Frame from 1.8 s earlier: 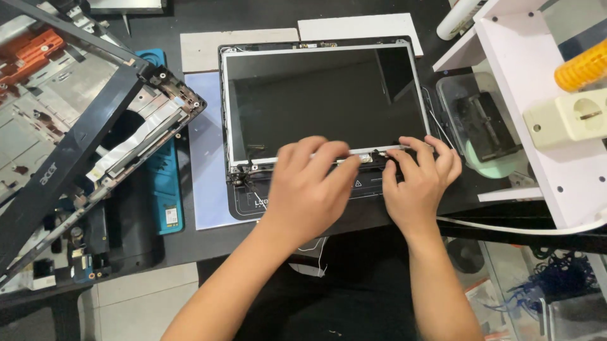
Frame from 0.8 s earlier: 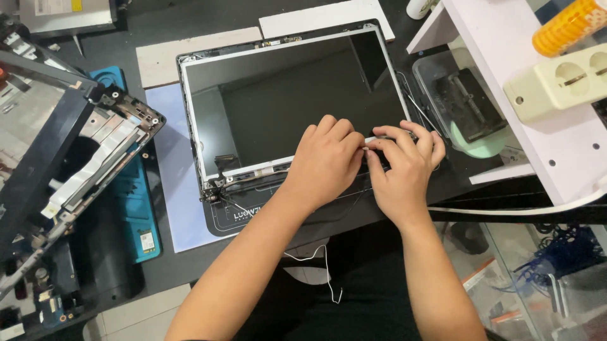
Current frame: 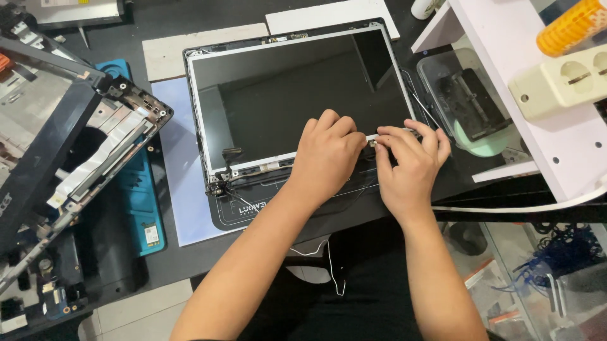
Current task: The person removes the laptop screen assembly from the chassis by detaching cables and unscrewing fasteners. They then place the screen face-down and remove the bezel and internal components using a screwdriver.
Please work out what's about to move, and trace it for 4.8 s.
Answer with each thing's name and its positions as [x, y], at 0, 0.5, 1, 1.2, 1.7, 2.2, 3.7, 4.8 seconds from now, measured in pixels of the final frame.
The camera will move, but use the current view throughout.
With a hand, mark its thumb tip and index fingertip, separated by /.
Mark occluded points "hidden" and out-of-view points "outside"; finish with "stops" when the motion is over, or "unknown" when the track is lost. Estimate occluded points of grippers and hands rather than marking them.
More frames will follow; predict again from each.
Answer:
black display cable with connector: [229, 169] [229, 169] [234, 171] [236, 172] [212, 184] [218, 186] [213, 189] [242, 183]
left hand: [361, 144]/[360, 144] [353, 138]/[351, 135] [273, 163]/[265, 138] [241, 174]/[229, 150] [187, 161]/[180, 160] [179, 157]/[178, 157] [159, 151]/[168, 146] [259, 189]/[258, 160]
right hand: [377, 145]/[378, 143] [382, 145]/[382, 135] [362, 160]/[361, 151] [362, 158]/[364, 155] [360, 156]/[362, 152] [349, 160]/[350, 153] [237, 188]/[232, 182] [446, 139]/[447, 118]

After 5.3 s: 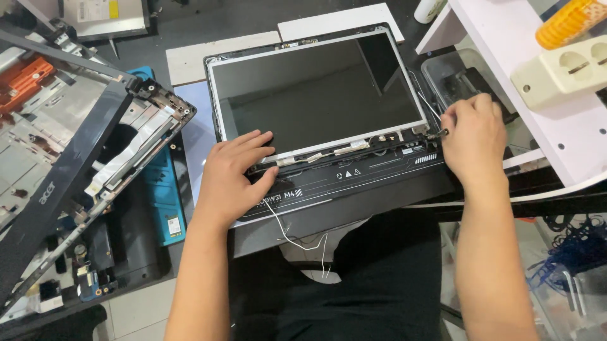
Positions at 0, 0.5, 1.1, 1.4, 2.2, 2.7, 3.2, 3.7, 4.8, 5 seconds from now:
black screwdriver with blue cap: [442, 121] [454, 103] [434, 177] [290, 212] [264, 165] [473, 73] [469, 89] [466, 88] [461, 88] [460, 89]
left hand: [272, 171]/[269, 152] [260, 153]/[258, 150] [259, 167]/[250, 145] [304, 213]/[299, 190] [297, 179]/[298, 177] [317, 182]/[313, 152] [316, 181]/[310, 158] stops
right hand: [446, 116]/[451, 118] [450, 104]/[454, 106] [428, 195]/[419, 193] [312, 226]/[305, 213] [245, 160]/[234, 122] [503, 50]/outside [492, 66]/[533, 22] [492, 66]/[521, 21] [515, 50]/[511, 31] [497, 47]/[517, 34]

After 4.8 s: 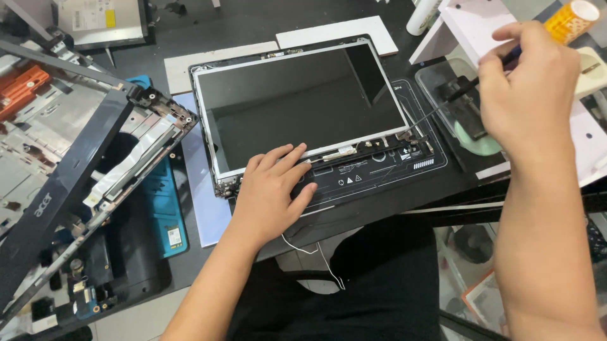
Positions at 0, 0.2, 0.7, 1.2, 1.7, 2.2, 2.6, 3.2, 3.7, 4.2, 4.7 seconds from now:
black screwdriver with blue cap: [451, 99] [450, 100] [452, 100] [450, 99] [449, 96] [448, 92] [444, 95] [453, 101] [449, 97] [418, 116] [388, 128]
left hand: [311, 187]/[305, 166] [312, 188]/[306, 166] [313, 188]/[307, 167] [313, 188]/[308, 167] [314, 187]/[308, 166] [314, 187]/[308, 167] [313, 187]/[307, 168] [312, 187]/[307, 169] [313, 187]/[308, 169] [313, 184]/[306, 153] [306, 177]/[302, 170]
right hand: [500, 64]/[495, 47] [483, 61]/[501, 50] [480, 70]/[498, 56] [468, 72]/[486, 55] [471, 48]/[494, 35] [455, 60]/[475, 23] [472, 69]/[470, 42] [470, 71]/[468, 50] [475, 80]/[483, 54] [456, 97]/[480, 67] [420, 109]/[440, 60]

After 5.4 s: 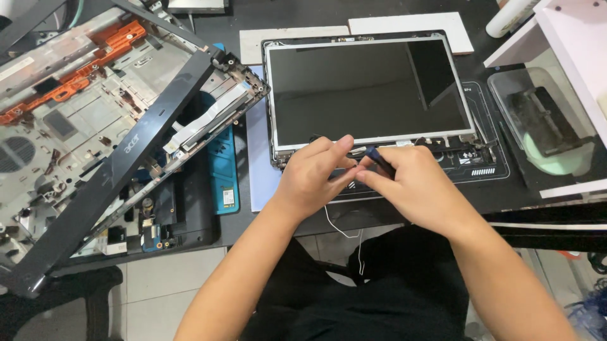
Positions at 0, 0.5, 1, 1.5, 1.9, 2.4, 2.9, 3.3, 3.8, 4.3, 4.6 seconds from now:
black screwdriver with blue cap: [384, 166] [381, 169] [419, 158] [515, 140] [515, 139] [556, 112] [543, 107] [540, 107] [543, 106] [537, 108] [538, 101]
left hand: [361, 170]/[352, 138] [360, 178]/[372, 152] [369, 185]/[376, 152] [362, 170]/[370, 142] [363, 170]/[369, 144] [358, 163]/[358, 146] [357, 164]/[351, 149] [357, 164]/[350, 151] [356, 165]/[351, 151] [358, 165]/[353, 152] [361, 166]/[354, 150]
right hand: [360, 175]/[365, 173] [361, 176]/[371, 176] [402, 165]/[404, 169] [509, 141]/[514, 144] [500, 141]/[509, 144] outside [601, 74]/outside [590, 75]/outside [603, 68]/[592, 52] [565, 94]/[572, 72] [577, 76]/[604, 62]

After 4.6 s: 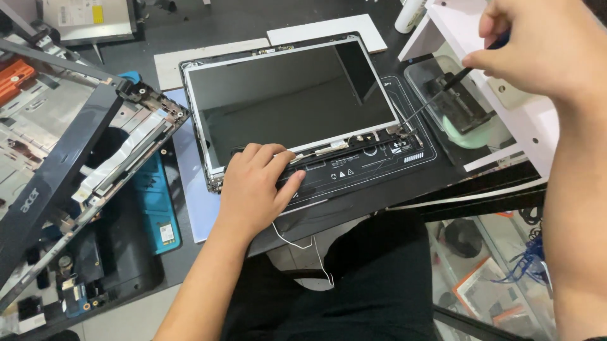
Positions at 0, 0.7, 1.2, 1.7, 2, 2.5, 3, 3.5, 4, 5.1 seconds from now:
black screwdriver with blue cap: [449, 85] [449, 87] [447, 84] [445, 82] [443, 79] [404, 108] [400, 110] [319, 178] hidden hidden
left hand: [301, 173]/[291, 158] [302, 174]/[292, 158] [301, 174]/[292, 158] [299, 174]/[291, 160] [299, 174]/[290, 160] [301, 174]/[288, 147] [299, 173]/[290, 171] [302, 184]/[294, 180] [304, 194]/[292, 194] [312, 182]/[298, 186]
right hand: [473, 59]/[492, 44] [475, 66]/[478, 44] [470, 58]/[485, 39] [465, 56]/[480, 33] [458, 49]/[468, 23] [431, 71]/[443, 42] [432, 62]/[430, 52] [305, 186]/[310, 177] [309, 192]/[311, 190] [432, 128]/[427, 125]

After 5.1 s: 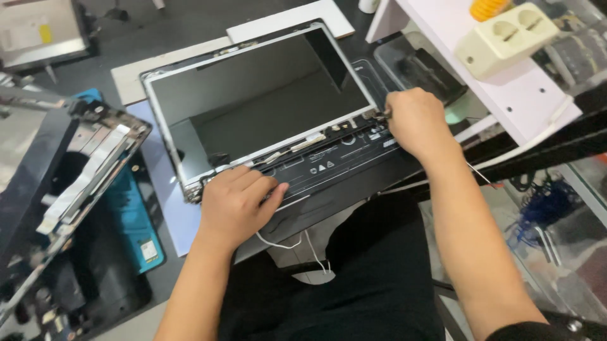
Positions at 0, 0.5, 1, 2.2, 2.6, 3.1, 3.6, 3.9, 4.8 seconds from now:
black screwdriver with blue cap: hidden [315, 73] [98, 203] [378, 85] [397, 70] [478, 93] [378, 114] [376, 104] [439, 77]
black display cable with connector: [216, 166] [216, 166] [216, 166] [216, 166] [205, 163] [191, 161] hidden hidden hidden
left hand: [284, 184]/[269, 190] [271, 172]/[256, 176] [273, 160]/[268, 157] [252, 173]/[248, 165] [212, 155]/[198, 139] [192, 145]/[189, 147] [210, 160]/[200, 150] [209, 160]/[202, 154] [252, 146]/[230, 123]
right hand: [398, 113]/[392, 110] [318, 105]/[325, 107] [133, 211]/[132, 209] [425, 8]/[421, 11] [440, 29]/[451, 14] [493, 54]/[503, 33] [367, 122]/[367, 109] [378, 111]/[377, 100] [425, 69]/[430, 64]

